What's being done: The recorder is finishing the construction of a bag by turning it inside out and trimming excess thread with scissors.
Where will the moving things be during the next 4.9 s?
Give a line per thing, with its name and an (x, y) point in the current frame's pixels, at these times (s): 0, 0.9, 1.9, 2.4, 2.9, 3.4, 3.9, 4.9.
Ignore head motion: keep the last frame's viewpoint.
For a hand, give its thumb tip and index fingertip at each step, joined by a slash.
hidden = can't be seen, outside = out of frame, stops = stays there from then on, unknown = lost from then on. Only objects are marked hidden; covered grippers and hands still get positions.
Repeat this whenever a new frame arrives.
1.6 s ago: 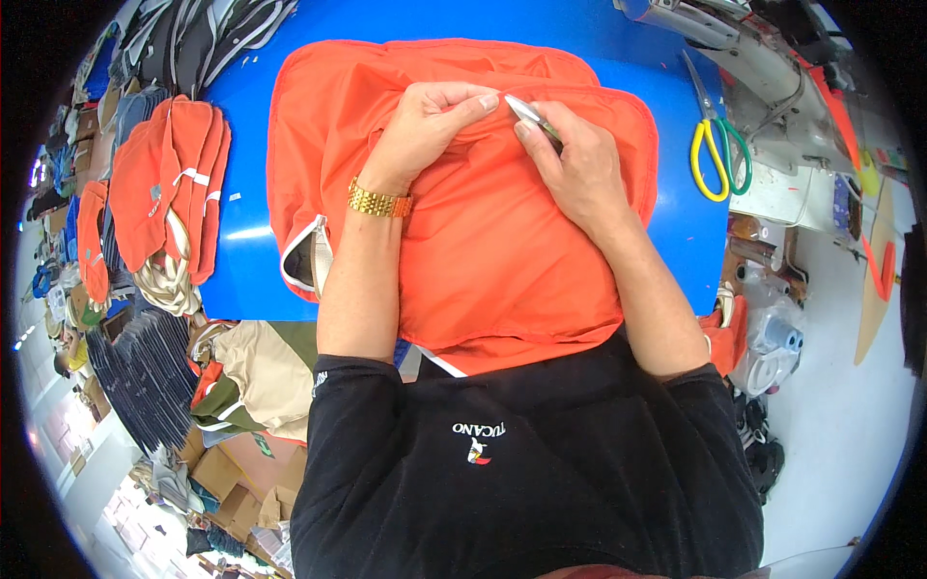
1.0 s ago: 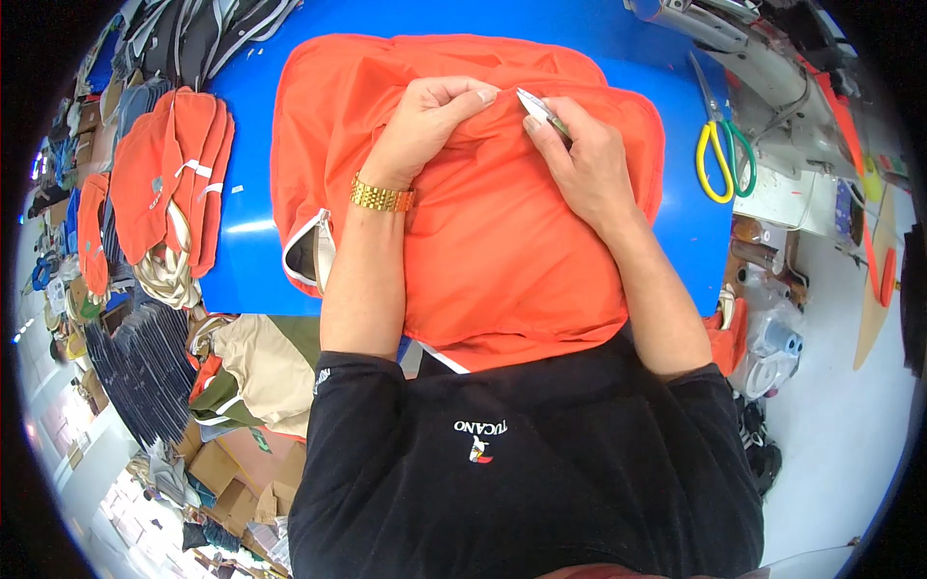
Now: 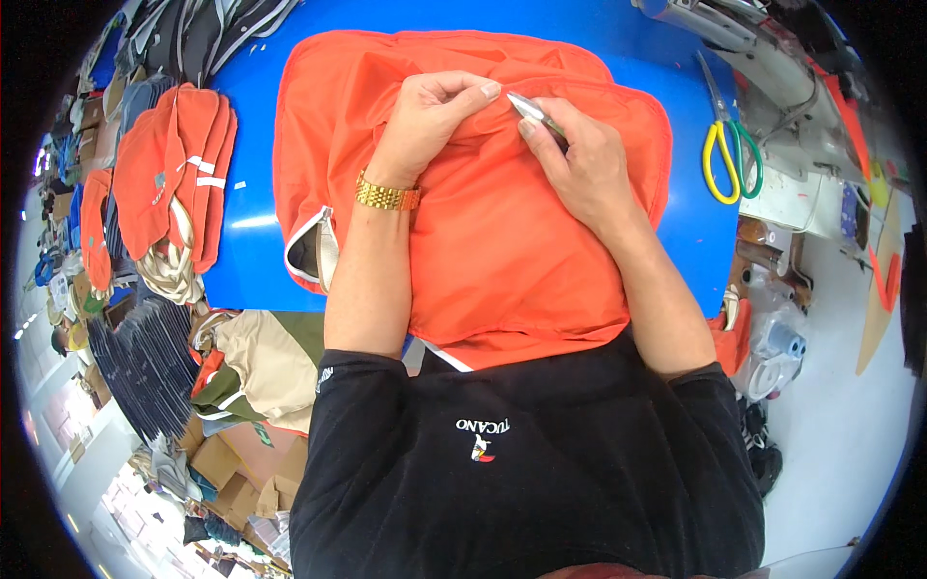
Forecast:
small metal thread snips: (537, 117) (542, 116) (543, 116) (555, 98) (531, 121) (529, 122) (543, 118) (539, 110)
right hand: (526, 126)/(532, 111) (531, 126)/(538, 109) (531, 124)/(538, 108) (541, 109)/(539, 101) (521, 131)/(528, 117) (519, 133)/(527, 117) (530, 125)/(530, 113) (520, 120)/(528, 113)

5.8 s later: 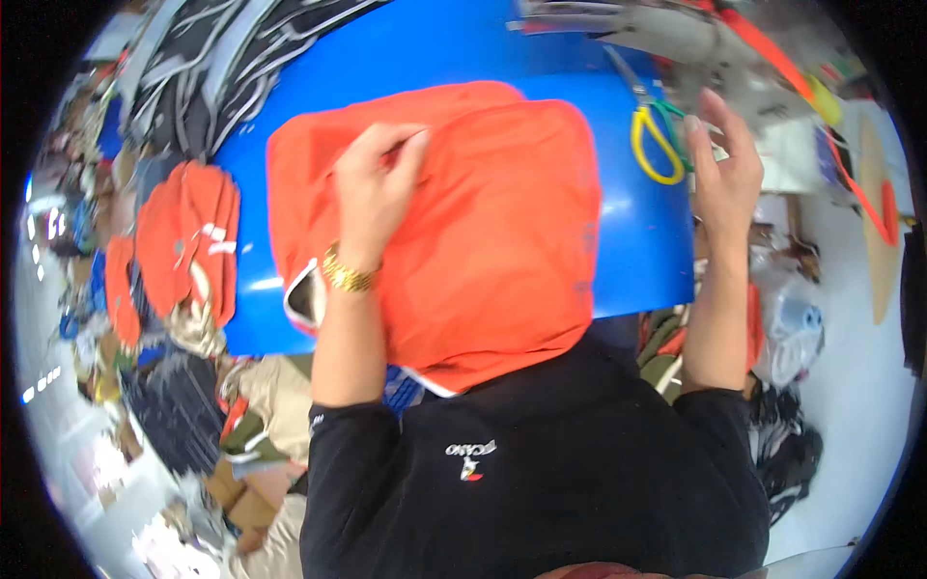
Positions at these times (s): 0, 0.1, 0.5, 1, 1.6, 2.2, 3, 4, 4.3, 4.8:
orange fabric bag with olive lining: (449, 239) (444, 242) (431, 247) (419, 267) (405, 227) (405, 251) (277, 433) (239, 448) (330, 364) (398, 329)
small metal thread snips: (690, 153) (710, 157) stops
left hand: (420, 138)/(418, 135) (425, 143)/(424, 138) (364, 134)/(365, 132) (441, 173)/(437, 174) (440, 282)/(436, 272) (200, 222)/(211, 223) (194, 229)/(275, 153) (165, 315)/(168, 247) (449, 275)/(451, 231) (513, 257)/(494, 233)
right hand: (691, 122)/(702, 96) (570, 132)/(571, 82) (479, 174)/(498, 160) (442, 209)/(475, 186) (479, 275)/(513, 251) (537, 222)/(575, 206) unknown

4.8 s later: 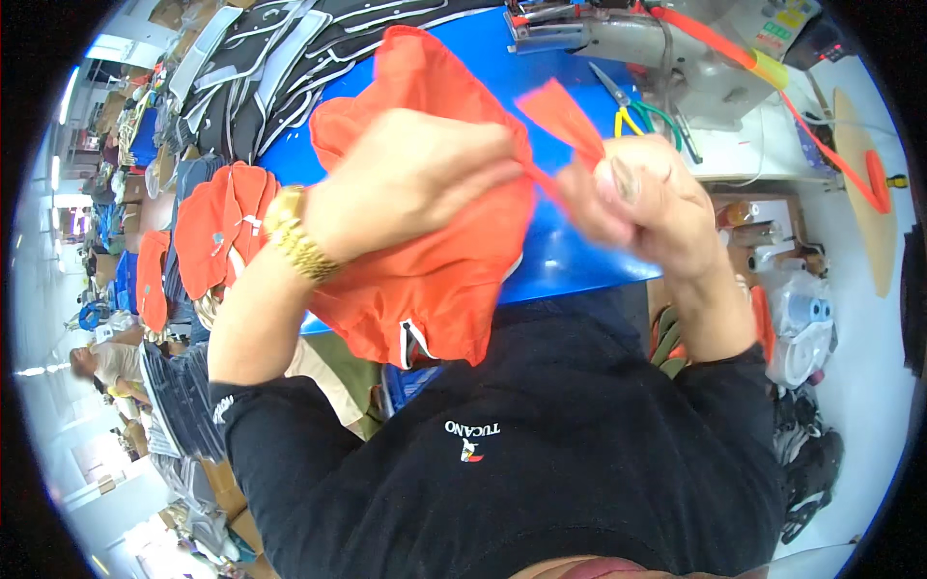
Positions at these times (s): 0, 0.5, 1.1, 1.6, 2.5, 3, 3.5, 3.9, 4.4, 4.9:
orange fabric bag with olive lining: (427, 232) (429, 230) (433, 212) (428, 222) (420, 208) (391, 222) (359, 221) (369, 240) (298, 256) (314, 273)
left hand: (515, 192)/(501, 177) (449, 175)/(442, 171) (425, 178)/(396, 113) (442, 182)/(434, 161) (296, 206)/(294, 206) (271, 234)/(268, 229) (425, 262)/(401, 223) (330, 294)/(326, 285) (337, 297)/(319, 296) (352, 317)/(337, 324)
right hand: (613, 172)/(608, 227) (605, 166)/(599, 205) (559, 173)/(550, 88) (515, 181)/(527, 174) (740, 133)/(736, 153) (492, 212)/(463, 172) (415, 184)/(414, 172) (450, 241)/(413, 193) (345, 272)/(355, 257) (426, 153)/(464, 176)

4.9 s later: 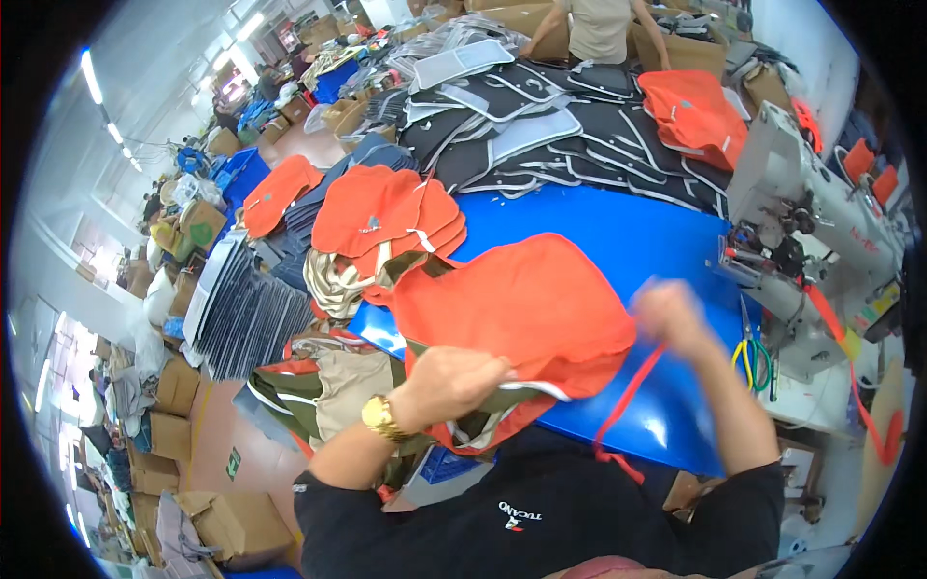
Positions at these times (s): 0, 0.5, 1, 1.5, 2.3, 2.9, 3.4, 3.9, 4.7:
orange fabric bag with olive lining: (507, 326) (517, 323) (525, 327) (513, 317) (512, 323) (528, 329) (526, 345) (543, 357) (566, 352)
left hand: (511, 378)/(495, 374) (430, 292)/(430, 289) (443, 274)/(441, 261) (571, 373)/(559, 345) (548, 392)/(525, 394) (534, 384)/(530, 380) (528, 391)/(516, 376) (580, 423)/(570, 408) (548, 386)/(537, 379)
right hand: (642, 304)/(648, 333) (781, 337)/(770, 359) (597, 394)/(600, 355) (574, 362)/(579, 355) (626, 342)/(632, 367) (617, 408)/(613, 418) (727, 308)/(718, 347) (669, 278)/(659, 331) (616, 209)/(583, 271)

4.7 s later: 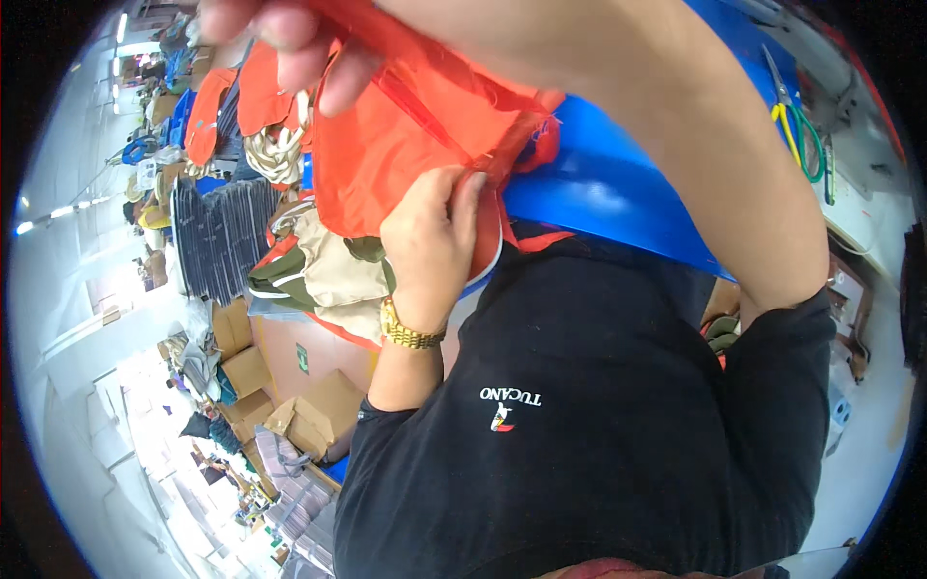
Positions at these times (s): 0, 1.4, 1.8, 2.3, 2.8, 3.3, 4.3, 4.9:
orange fabric bag with olive lining: (420, 138) (464, 118) (470, 146) (526, 120) (528, 123) (531, 126) (539, 135) (538, 131)
small metal thread snips: (829, 182) hidden (845, 193) (660, 73) (653, 30) (640, 73) (630, 75) (664, 83)
left hand: (478, 181)/(460, 176) (578, 214)/(587, 198) (580, 128)/(593, 124) outside (548, 40)/(547, 35) (586, 45)/(586, 42) (584, 53)/(587, 50) (578, 47)/(580, 42)
right hand: outside/(247, 46) (830, 154)/(839, 156) (828, 203)/(823, 192) (669, 94)/(674, 91) (654, 52)/(648, 57) (621, 78)/(629, 73) (614, 77)/(621, 72) (636, 81)/(658, 62)

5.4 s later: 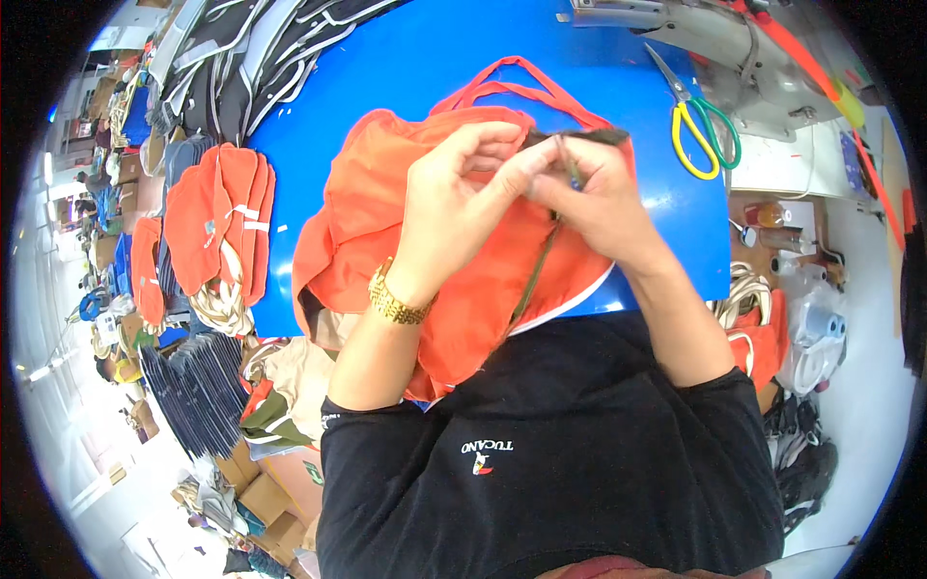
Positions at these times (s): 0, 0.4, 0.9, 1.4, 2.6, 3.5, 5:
small metal thread snips: (569, 165) (592, 144) (567, 171) (541, 156) (539, 160) (553, 153) (526, 156)
left hand: (533, 162)/(516, 139) (507, 144)/(511, 126) (489, 117)/(498, 113) (492, 120)/(504, 117) (493, 126)/(505, 123) (491, 131)/(503, 129) (477, 114)/(485, 117)
right hand: (523, 180)/(520, 177) (552, 141)/(559, 105) (568, 131)/(518, 184) (552, 128)/(525, 171) (544, 130)/(525, 173) (556, 129)/(533, 165) (532, 129)/(507, 174)

